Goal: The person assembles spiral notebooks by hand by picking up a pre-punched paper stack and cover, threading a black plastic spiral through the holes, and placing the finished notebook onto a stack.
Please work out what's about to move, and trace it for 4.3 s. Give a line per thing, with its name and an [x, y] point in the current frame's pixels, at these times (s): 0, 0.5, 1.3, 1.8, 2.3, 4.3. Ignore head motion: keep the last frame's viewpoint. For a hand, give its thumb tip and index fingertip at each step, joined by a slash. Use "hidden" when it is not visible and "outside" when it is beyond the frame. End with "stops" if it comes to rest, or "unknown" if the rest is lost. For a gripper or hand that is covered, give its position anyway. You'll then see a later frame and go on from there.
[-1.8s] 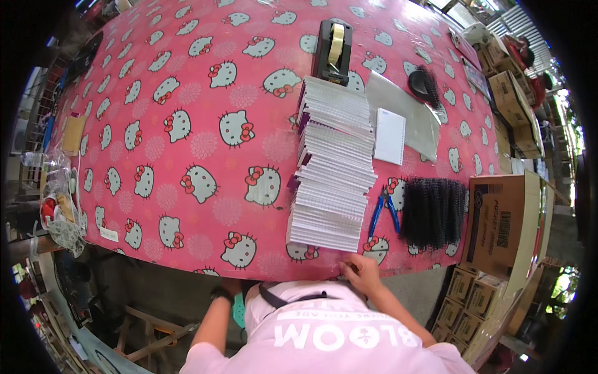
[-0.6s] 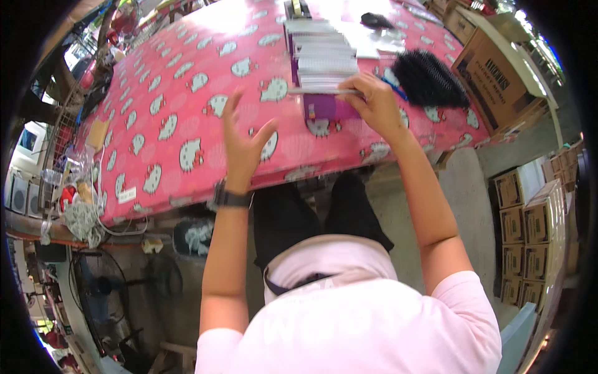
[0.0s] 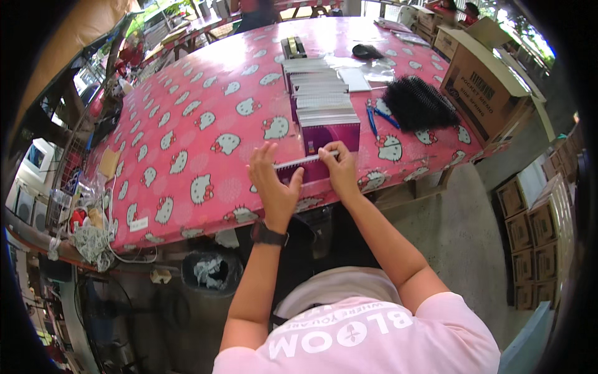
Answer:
purple pocket notebook: [305, 170] [312, 169] [301, 166] [306, 163] [304, 169] [292, 181]
black rubber pad tool: [363, 51] [363, 51] [363, 51] [363, 51] [363, 51] [378, 97]
black plastic spiral coil: hidden hidden hidden [368, 133] [348, 154] [337, 181]
left hand: [297, 166]/[285, 147] [305, 170]/[313, 160] [295, 169]/[303, 157] [302, 162]/[306, 150] [304, 166]/[307, 157] [320, 186]/[317, 174]
right hand: [319, 150]/[322, 152] [392, 106]/[401, 88] [401, 128]/[400, 130] [354, 137]/[348, 127] [339, 160]/[333, 154] [403, 112]/[393, 106]

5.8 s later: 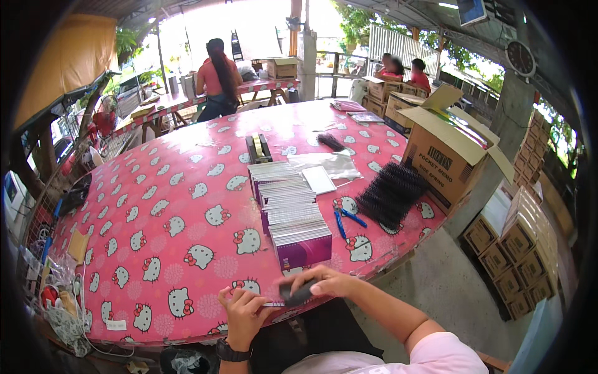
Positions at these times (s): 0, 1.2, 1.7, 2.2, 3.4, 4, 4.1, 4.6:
purple pocket notebook: [262, 307] [268, 295] [271, 297] [272, 296] [262, 305] [264, 308] [257, 304] [265, 299]
black rubber pad tool: [298, 292] [354, 234] [354, 234] [354, 234] [301, 280] [272, 286] stops
black plastic spiral coil: [304, 304] [308, 285] [313, 288] [321, 284] [305, 298] [289, 307] [278, 302] [274, 294]
left hand: [272, 308]/[266, 303] [274, 292]/[271, 284] [277, 300]/[273, 292] [277, 293]/[273, 287] [266, 305]/[260, 297] [259, 308]/[241, 284] [255, 302]/[219, 276] [249, 301]/[235, 290]
right hand: [304, 299]/[291, 293] [523, 283]/[538, 219] unknown

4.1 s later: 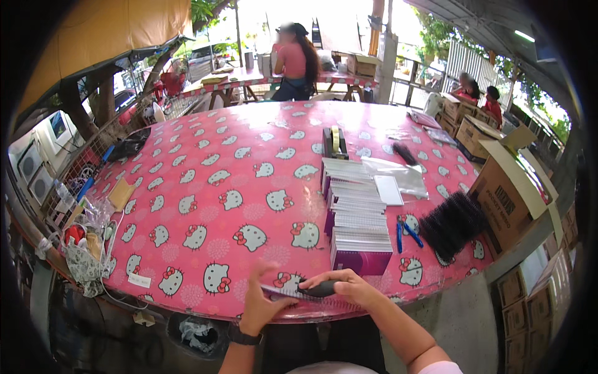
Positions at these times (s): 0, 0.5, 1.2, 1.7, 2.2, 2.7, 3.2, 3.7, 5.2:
purple pocket notebook: [294, 298] [302, 295] [305, 296] [306, 295] [319, 286] [312, 302] [315, 303] [207, 256] [207, 256]
purple pocket notebook: [362, 262] [362, 262] [362, 262] [362, 262] [362, 262] [362, 262] [362, 262] [362, 262] [334, 289]
black rubber pad tool: [320, 288] [319, 285] [298, 277] [429, 237] [426, 255] stops
black plastic spiral coil: [316, 302] [313, 293] [308, 292] [307, 289] [321, 278] [314, 289] [305, 285] [196, 253] [196, 253]
left hand: [296, 298]/[270, 264] [290, 295]/[279, 281] [291, 294]/[282, 283] [274, 283]/[281, 279] [308, 281]/[306, 272] [309, 291]/[307, 283] [310, 284]/[298, 272] [203, 274]/[184, 265] [322, 297]/[335, 287]
right hand: [318, 289]/[308, 284] [323, 283]/[313, 281] [300, 278]/[293, 276] [415, 242]/[425, 228] [323, 285]/[326, 267] [306, 294]/[320, 282] [312, 281]/[314, 278] [363, 275]/[364, 261] [430, 231]/[433, 227]

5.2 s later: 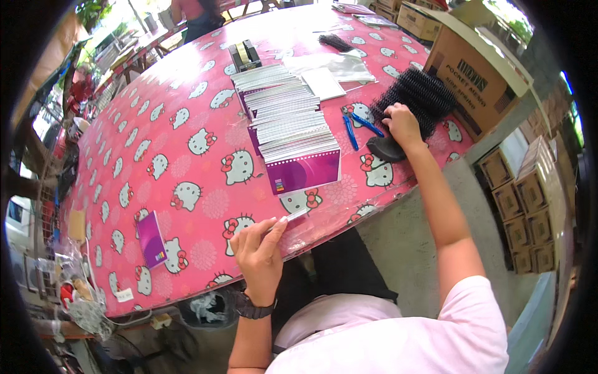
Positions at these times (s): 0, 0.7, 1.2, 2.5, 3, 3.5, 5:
purple pocket notebook: [280, 223] [286, 226] [285, 225] [274, 231] [283, 227] [275, 242] [250, 247]
black rubber pad tool: [386, 149] [386, 149] [386, 149] [386, 149] [386, 149] [380, 142] [285, 232]
black plastic spiral coil: hidden [372, 145] [333, 202] [319, 210] [319, 214] [323, 230] [300, 255]
left hand: [273, 236]/[281, 221] [258, 229]/[256, 215] [261, 226]/[254, 218] [262, 231]/[256, 225] [274, 224]/[268, 214] [296, 233]/[290, 224] [267, 239]/[216, 218]
right hand: [383, 117]/[385, 111] [351, 151]/[342, 139] [299, 211]/[292, 207] [289, 223]/[284, 216] [291, 223]/[277, 198] [361, 152]/[382, 124] [285, 235]/[276, 223]

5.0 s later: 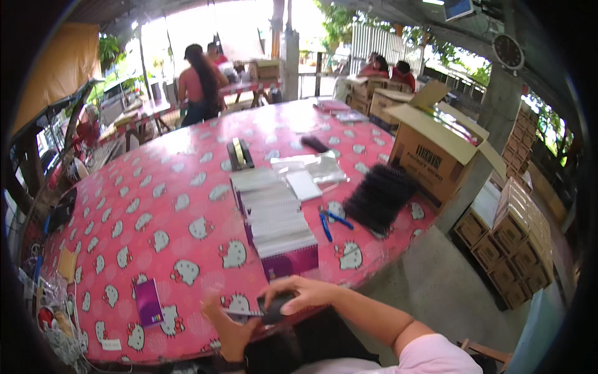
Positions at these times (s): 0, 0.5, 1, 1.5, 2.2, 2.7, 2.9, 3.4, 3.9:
purple pocket notebook: [249, 315] [258, 311] [273, 313] [272, 314] [263, 313] [253, 326] [248, 327] [163, 316] [154, 312]
purple pocket notebook: [291, 263] [291, 263] [291, 263] [291, 263] [291, 263] [291, 263] [291, 263] [287, 263] [257, 286]
black rubber pad tool: [277, 306] [273, 303] [266, 293] [268, 289] [347, 241] stops
black plastic spiral coil: [290, 324] [306, 312] [290, 310] [274, 308] [262, 301] [247, 315] [242, 314] [166, 307] [166, 309]
left hand: [260, 313]/[219, 291] [257, 311]/[241, 302] [264, 313]/[248, 302] [261, 311]/[249, 300] [253, 309]/[247, 301] [249, 316]/[245, 310] [245, 317]/[239, 313] [148, 281]/[149, 284] [246, 291]/[232, 277]
right hand: [277, 308]/[268, 300] [278, 306]/[268, 294] [272, 302]/[264, 294] [272, 297]/[268, 281] [253, 310]/[254, 296] [247, 322]/[251, 305] [240, 320]/[245, 306] [279, 265]/[276, 248] [276, 283]/[273, 274]

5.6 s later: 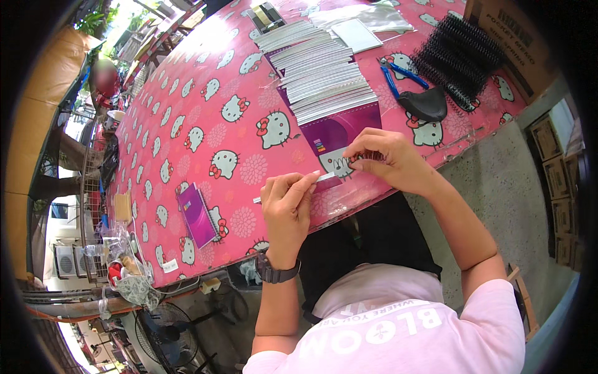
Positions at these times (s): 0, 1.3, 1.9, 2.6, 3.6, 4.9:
purple pocket notebook: [304, 186] [302, 194] [301, 201] [317, 201] [330, 206] [317, 191]
black rubber pad tool: [425, 104] [425, 104] [417, 101] [334, 182] [297, 190] [412, 108]
black plastic spiral coil: [376, 156] [365, 186] [370, 187] [370, 201] [353, 207] [313, 177]
left hand: [312, 186]/[315, 173] [325, 186]/[318, 180] [335, 195]/[325, 186] [322, 208]/[312, 202] [318, 208]/[290, 198] [298, 189]/[290, 181]
right hand: [360, 166]/[349, 155] [346, 180]/[331, 160] [406, 112]/[430, 90] [358, 189]/[350, 179] [328, 190]/[320, 182] [303, 188]/[302, 165]

